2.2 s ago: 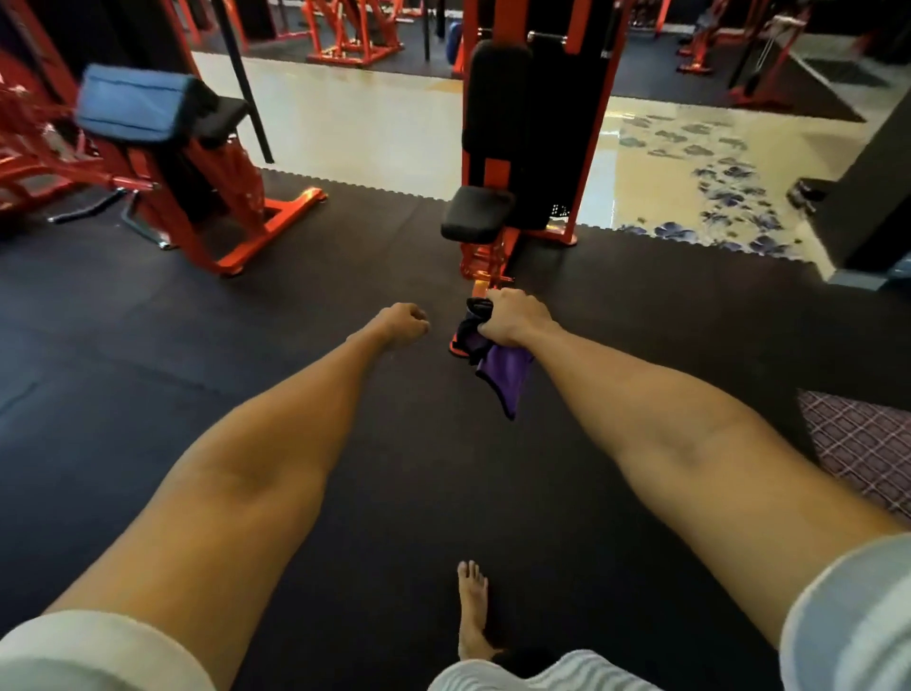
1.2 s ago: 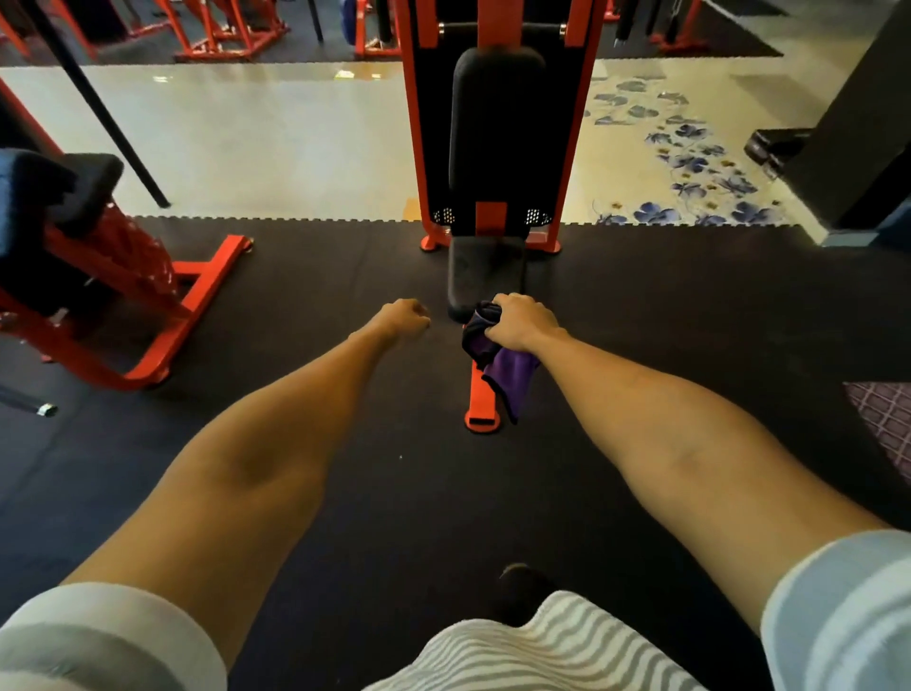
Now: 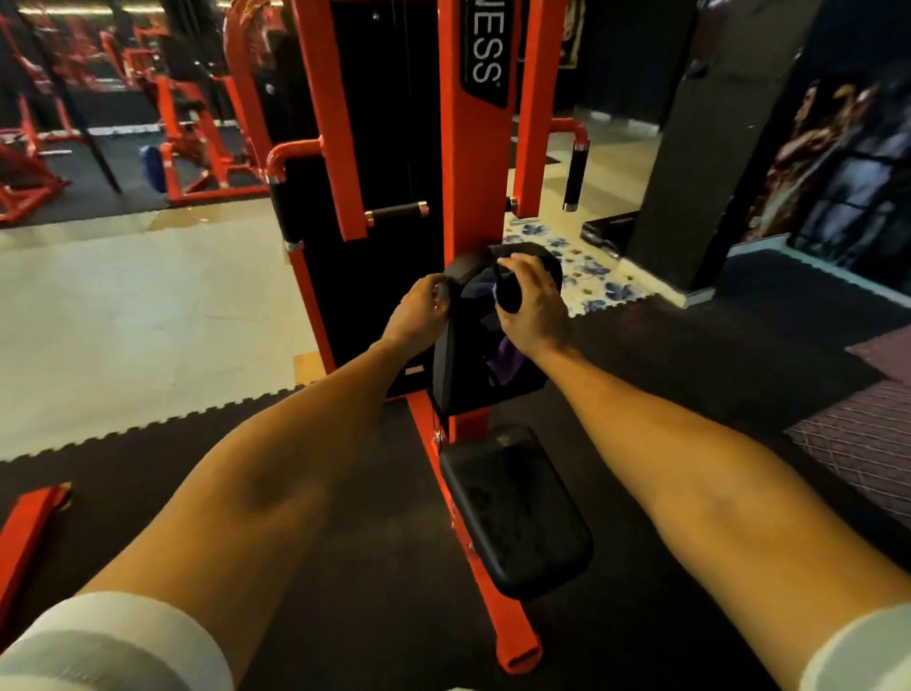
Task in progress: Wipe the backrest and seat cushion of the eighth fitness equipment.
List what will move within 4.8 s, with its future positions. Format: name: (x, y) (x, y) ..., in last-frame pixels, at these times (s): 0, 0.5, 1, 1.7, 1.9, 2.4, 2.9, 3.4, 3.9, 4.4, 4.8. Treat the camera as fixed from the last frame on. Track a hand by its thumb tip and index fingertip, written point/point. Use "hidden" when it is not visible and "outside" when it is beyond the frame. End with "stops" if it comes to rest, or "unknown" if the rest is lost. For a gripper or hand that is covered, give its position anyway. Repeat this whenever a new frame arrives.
purple and dark gray cloth: (498, 321) (487, 301) (503, 284) (497, 286) (513, 286) (537, 306) (541, 323) (526, 343) (489, 335) (456, 331) (439, 316)
left hand: (447, 300)/(446, 281) (461, 269)/(468, 252) (467, 259)/(481, 250) (476, 258)/(488, 246) (495, 256)/(510, 239) (507, 263)/(527, 238) (510, 266)/(535, 240) (510, 261)/(536, 241) (509, 261)/(536, 243) (500, 262)/(525, 249) (497, 261)/(521, 249)
right hand: (497, 296)/(504, 265) (475, 270)/(488, 250) (506, 258)/(524, 246) (491, 269)/(505, 249) (529, 250)/(546, 248) (565, 279)/(568, 286) (560, 293)/(568, 303) (527, 326)/(547, 323) (511, 305)/(535, 304) (475, 309)/(502, 305) (462, 295)/(503, 292)

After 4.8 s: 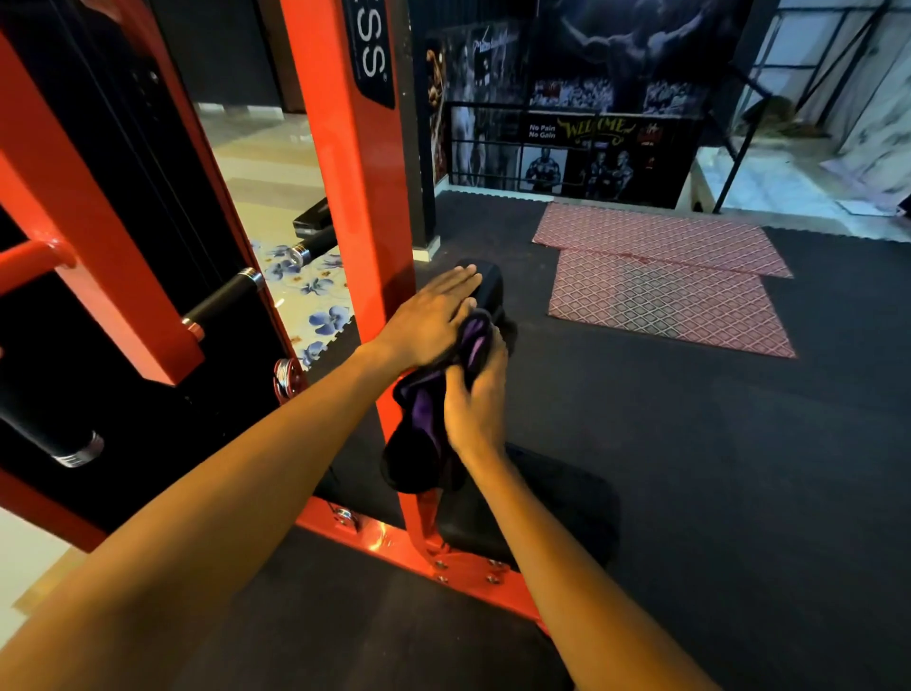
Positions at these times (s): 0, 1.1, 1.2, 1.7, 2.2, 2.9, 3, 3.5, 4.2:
purple and dark gray cloth: (434, 399) (422, 411) (427, 391) (486, 403) (481, 404) (493, 394) (495, 381) stops
left hand: (469, 299)/(473, 274) (468, 301)/(470, 274) (468, 302)/(469, 274) (468, 302)/(471, 275) (469, 303)/(472, 276) (488, 318)/(484, 273) (491, 316)/(484, 273) (484, 313)/(480, 272) (481, 311)/(477, 271)
right hand: (458, 359)/(489, 328) (426, 387)/(483, 357) (433, 362)/(485, 334) (480, 373)/(492, 359) (479, 356)/(494, 333) (494, 356)/(507, 342) (499, 338)/(505, 331) (503, 337)/(501, 331) (504, 317)/(491, 324)

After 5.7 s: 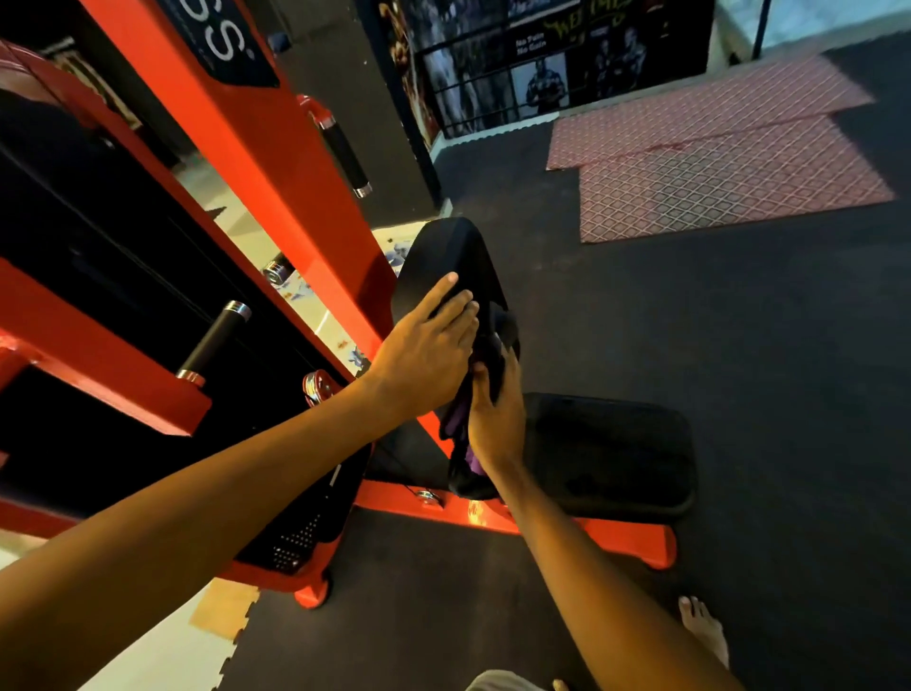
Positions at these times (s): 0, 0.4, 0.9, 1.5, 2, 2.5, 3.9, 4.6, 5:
purple and dark gray cloth: (474, 402) (485, 421) (466, 430) (458, 429) (492, 451) (497, 430) (521, 387) (513, 400) (512, 445)
left hand: (474, 353)/(475, 309) (469, 356)/(472, 313) (470, 359)/(469, 323) (468, 360)/(469, 320) (487, 356)/(489, 307) (502, 366)/(500, 314) (511, 362)/(508, 303) (505, 371)/(512, 317) (500, 374)/(508, 323)
right hand: (483, 364)/(494, 341) (490, 354)/(501, 341) (463, 404)/(494, 369) (434, 427)/(496, 387) (512, 424)/(518, 412) (497, 392)/(516, 368) (517, 334)/(503, 360) (518, 351)/(515, 371) (514, 387)/(509, 407)

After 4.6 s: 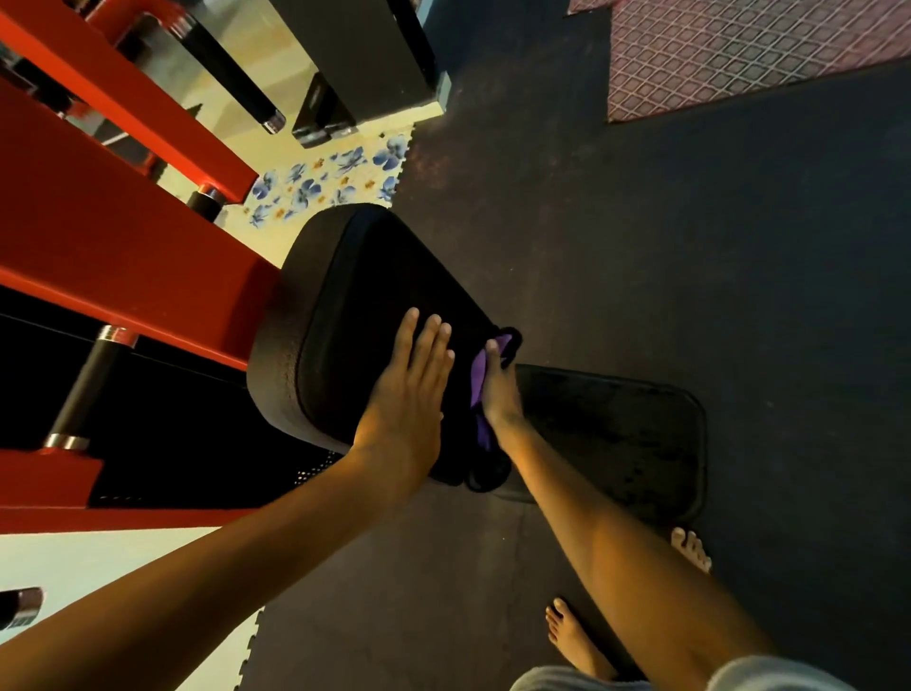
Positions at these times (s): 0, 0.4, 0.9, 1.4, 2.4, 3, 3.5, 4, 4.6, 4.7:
purple and dark gray cloth: (485, 402) (485, 454) (455, 488) (431, 482) (584, 495) (670, 475) (679, 421) (684, 439) (681, 427) (688, 424)
left hand: (454, 406)/(460, 334) (448, 408)/(457, 340) (450, 411)/(459, 346) (453, 415)/(459, 350) (543, 458)/(538, 416) (620, 436)/(608, 399) (618, 433)/(601, 400) (616, 434)/(599, 396) (615, 432)/(598, 398) (615, 431)/(597, 404)
right hand: (488, 347)/(491, 358) (484, 390)/(486, 400) (479, 441)/(491, 432) (458, 462)/(484, 443) (579, 446)/(611, 433) (655, 465)/(682, 428) (628, 403)/(634, 378) (667, 415)/(708, 406) (641, 417)/(652, 381) (620, 421)/(623, 377)

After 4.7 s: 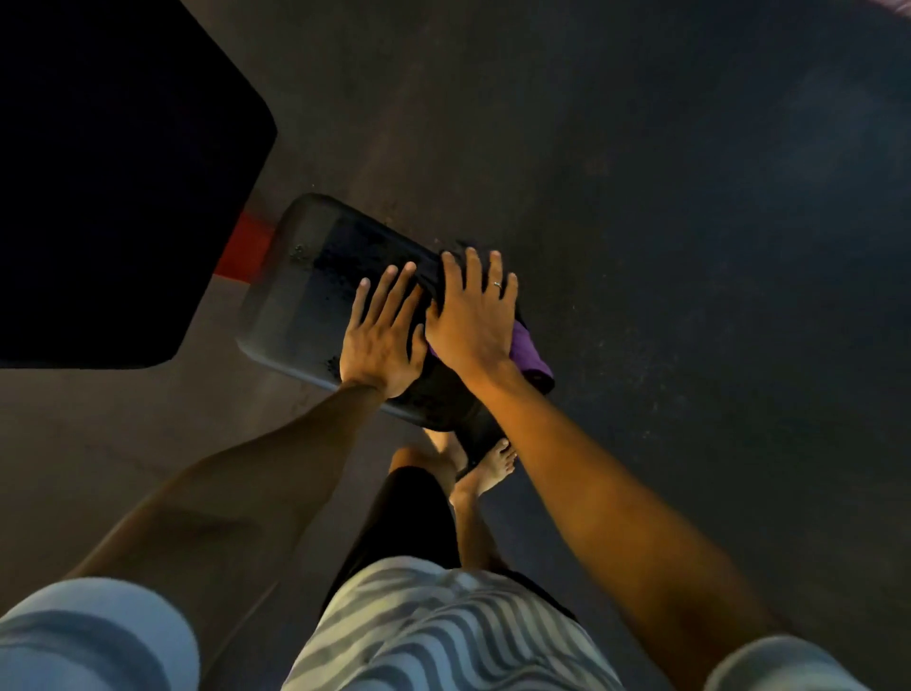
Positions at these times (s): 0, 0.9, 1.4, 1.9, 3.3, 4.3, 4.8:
purple and dark gray cloth: (495, 335) (418, 280) (373, 263) (410, 279) (356, 245) (306, 255) (366, 269)
left hand: (419, 321)/(412, 281) (373, 301)/(344, 266) (357, 304)/(318, 280) (357, 302)/(317, 275) (351, 303)/(304, 286) (338, 304)/(293, 300) (359, 340)/(317, 337)
right hand: (429, 311)/(452, 260) (424, 322)/(409, 275) (367, 268)/(339, 227) (392, 276)/(367, 230) (368, 274)/(321, 240) (285, 274)/(256, 236) (381, 292)/(331, 259)

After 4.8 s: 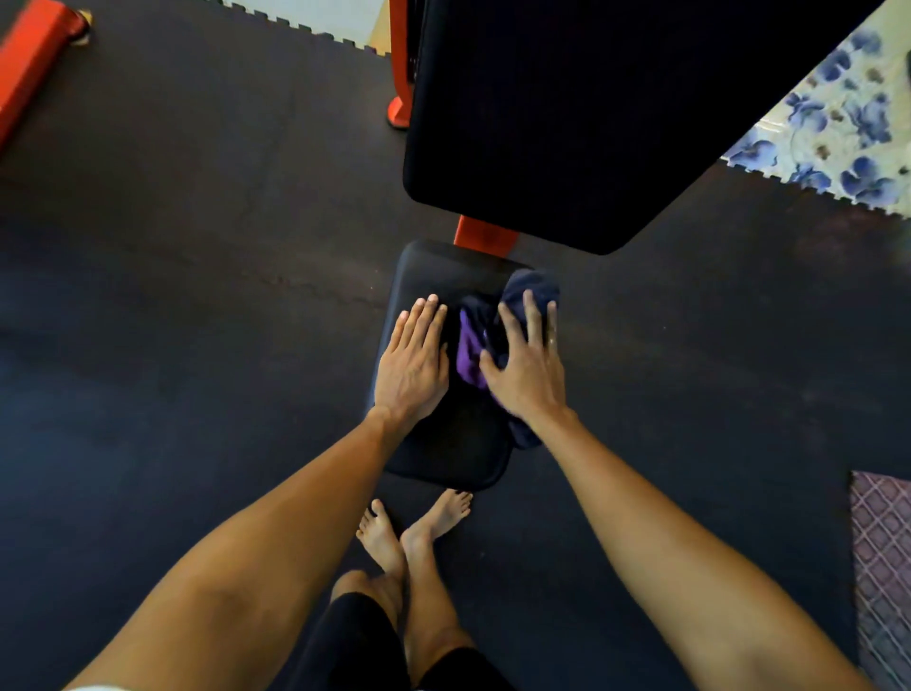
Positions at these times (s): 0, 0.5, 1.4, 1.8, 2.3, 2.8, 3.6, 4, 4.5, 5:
purple and dark gray cloth: (503, 342) (471, 382) (457, 311) (461, 322) (447, 286) (421, 287) (385, 356) (396, 306) stops
left hand: (439, 346)/(434, 309) (418, 377)/(412, 340) (415, 378)/(389, 347) (421, 376)/(388, 347) (421, 375)/(389, 347) (417, 378)/(383, 353) (402, 398)/(362, 396) stops
right hand: (485, 358)/(504, 311) (459, 405)/(458, 352) (454, 320)/(446, 271) (462, 345)/(448, 290) (438, 294)/(443, 248) (407, 283)/(404, 246) (391, 368)/(363, 350) (388, 305)/(380, 284) (393, 307)/(383, 287) (417, 336)/(387, 306)

